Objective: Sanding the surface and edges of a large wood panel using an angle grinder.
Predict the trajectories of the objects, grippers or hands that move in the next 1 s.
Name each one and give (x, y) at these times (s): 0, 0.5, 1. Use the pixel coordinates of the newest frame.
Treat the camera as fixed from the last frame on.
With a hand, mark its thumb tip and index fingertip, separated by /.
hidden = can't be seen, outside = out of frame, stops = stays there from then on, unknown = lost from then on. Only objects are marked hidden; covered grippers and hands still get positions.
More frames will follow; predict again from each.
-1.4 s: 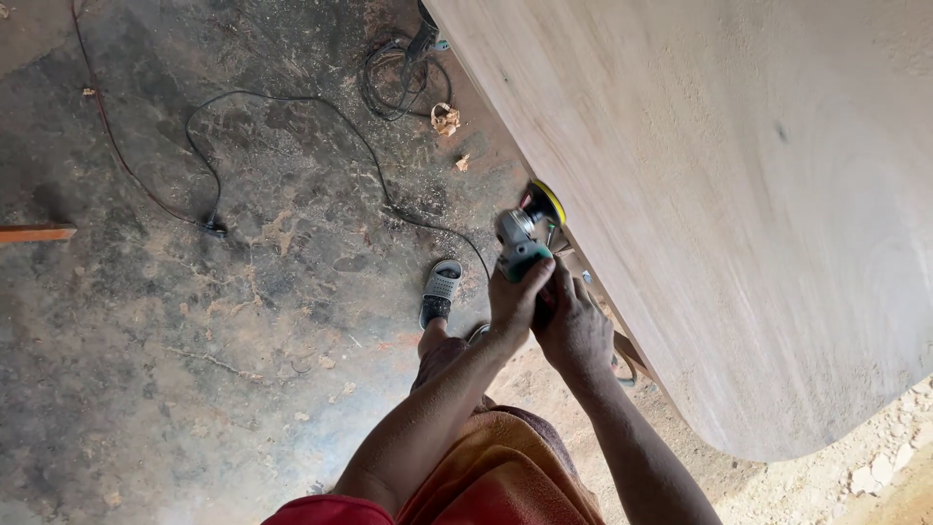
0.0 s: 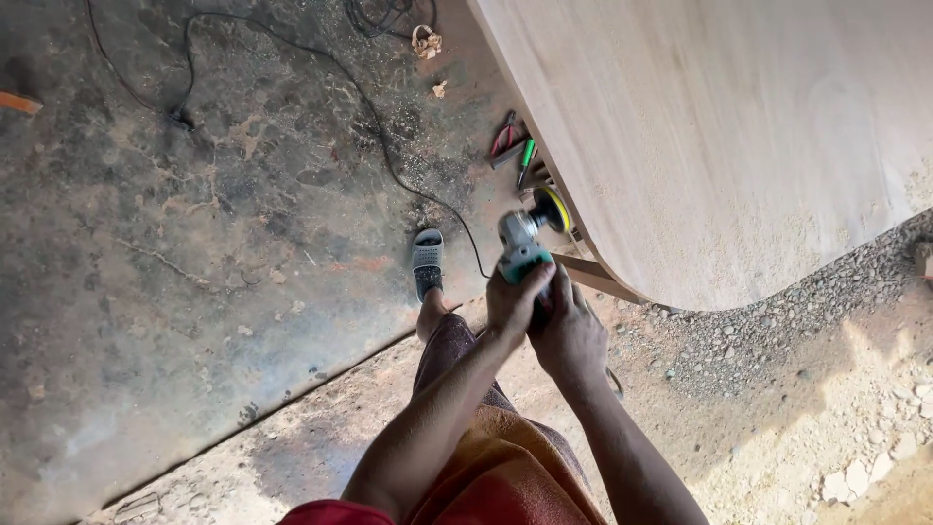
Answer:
teal angle grinder with yellow sanding disc: (523, 248) (525, 229) (521, 293)
left hand: (549, 268)/(532, 254) (546, 250)/(536, 240) (550, 318)/(525, 302)
right hand: (532, 305)/(562, 263) (521, 292)/(559, 249) (524, 358)/(556, 321)

